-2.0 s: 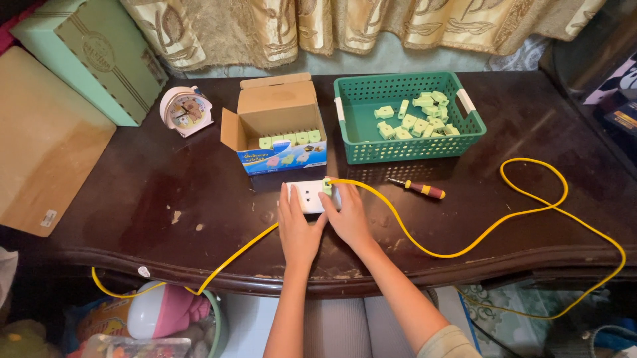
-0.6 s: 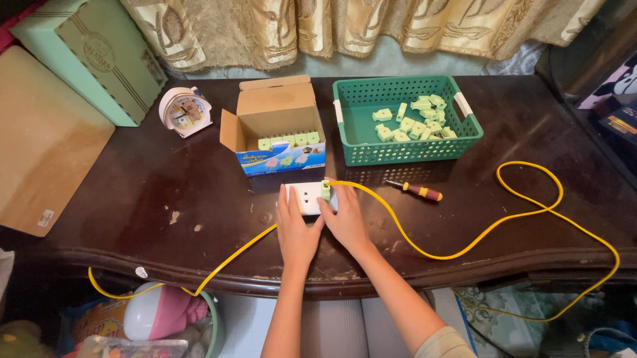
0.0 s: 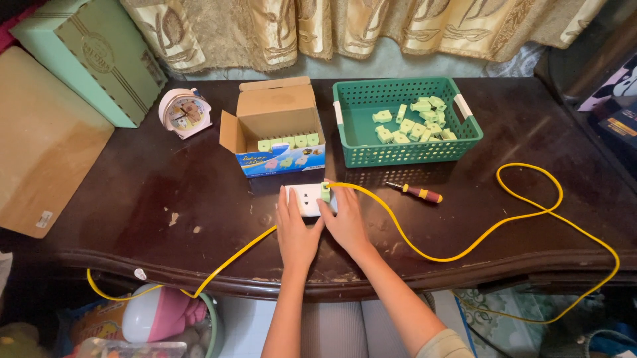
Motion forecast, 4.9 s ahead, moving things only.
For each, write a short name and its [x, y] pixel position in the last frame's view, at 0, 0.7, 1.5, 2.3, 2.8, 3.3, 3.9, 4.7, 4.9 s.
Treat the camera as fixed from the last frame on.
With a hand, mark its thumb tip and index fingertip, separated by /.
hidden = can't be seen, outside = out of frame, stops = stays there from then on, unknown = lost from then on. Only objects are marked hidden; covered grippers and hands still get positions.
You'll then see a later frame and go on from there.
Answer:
light green plug on yellow cable: [325, 191] [326, 191] [326, 192] [327, 187] [367, 213] [381, 220] stops
long yellow plug cable: [548, 211] [548, 211] [548, 211] [549, 213] [559, 219] [566, 190] [575, 196] stops
red and yellow screwdriver: [417, 192] [417, 192] [417, 192] [417, 192] [417, 192] [416, 195] [427, 186] [401, 192] [398, 194]
left hand: [324, 217]/[291, 190] [324, 217]/[291, 190] [325, 220]/[290, 191] [325, 220]/[290, 190] [372, 222]/[369, 203] [391, 229]/[385, 212] stops
right hand: [319, 202]/[326, 183] [319, 200]/[325, 184] [318, 200]/[326, 188] [322, 197]/[333, 191] [408, 172]/[398, 179] [420, 202]/[427, 196] [435, 176]/[431, 173] [406, 180]/[398, 169] [404, 183]/[392, 171]

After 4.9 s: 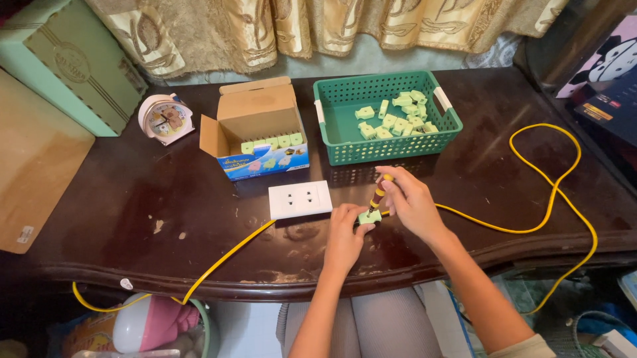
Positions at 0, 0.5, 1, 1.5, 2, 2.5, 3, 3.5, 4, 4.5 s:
red and yellow screwdriver: [379, 194] [372, 197] [371, 197] [373, 198] [365, 200] [378, 198] [375, 199] [371, 202] [372, 198] [372, 196]
right hand: [387, 181]/[375, 170] [371, 189]/[362, 177] [378, 183]/[368, 175] [374, 187]/[375, 183] [369, 186]/[355, 186] [381, 184]/[381, 183] [381, 185]/[373, 182] [375, 187]/[357, 183] [376, 184]/[372, 182] [378, 176]/[365, 177]

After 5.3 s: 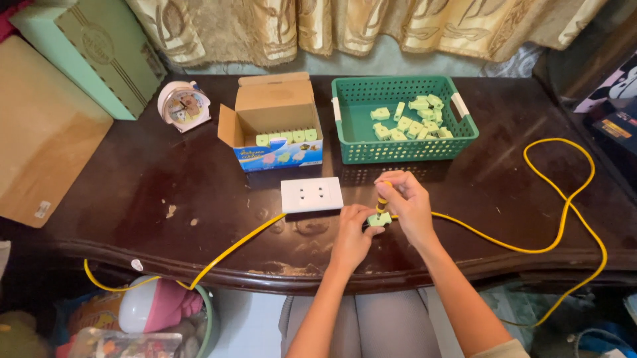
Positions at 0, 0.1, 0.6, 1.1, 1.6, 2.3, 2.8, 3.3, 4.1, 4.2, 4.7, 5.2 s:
red and yellow screwdriver: [382, 200] [384, 198] [385, 195] [383, 197] [384, 195] [390, 195] [392, 192] [391, 193] [391, 191] [392, 189] [383, 199] [386, 201]
left hand: [384, 228]/[378, 214] [384, 228]/[378, 214] [383, 227]/[378, 211] [381, 226]/[377, 210] [382, 226]/[373, 207] [379, 224]/[374, 206] [381, 222]/[375, 204] [380, 219]/[374, 200] [380, 220]/[373, 200] [380, 221]/[374, 200] [372, 229]/[366, 207] [369, 232]/[362, 208]
right hand: [380, 184]/[383, 184] [385, 185]/[385, 183] [398, 181]/[387, 164] [395, 180]/[381, 175] [388, 183]/[383, 176] [402, 180]/[392, 171] [404, 180]/[395, 168] [403, 178]/[396, 167] [401, 177]/[393, 172] [406, 175]/[391, 168] [390, 187]/[381, 179] [396, 188]/[390, 180]

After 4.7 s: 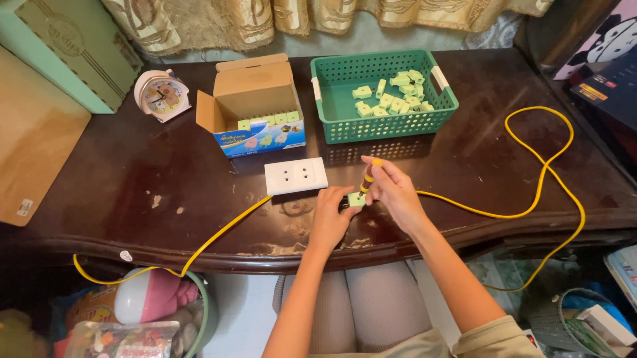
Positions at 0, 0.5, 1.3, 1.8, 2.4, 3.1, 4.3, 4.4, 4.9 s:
light green plug on yellow cable: [357, 200] [357, 203] [356, 202] [356, 221] [358, 223] [353, 225] [349, 210] stops
red and yellow screwdriver: [368, 179] [372, 180] [375, 175] [373, 186] [372, 174] [396, 175] stops
left hand: [361, 210]/[354, 189] [358, 213]/[351, 190] [357, 214]/[342, 183] [358, 234]/[342, 195] [369, 209]/[351, 190] [362, 239]/[346, 209] [360, 231]/[349, 193] [360, 231]/[347, 190] [340, 210]/[340, 198]
right hand: [375, 167]/[366, 159] [380, 167]/[374, 160] [386, 162]/[380, 153] [384, 170]/[378, 164] [384, 166]/[381, 161] [401, 187]/[409, 178] [369, 212]/[370, 211] [370, 210]/[372, 209] [374, 204]/[376, 203]

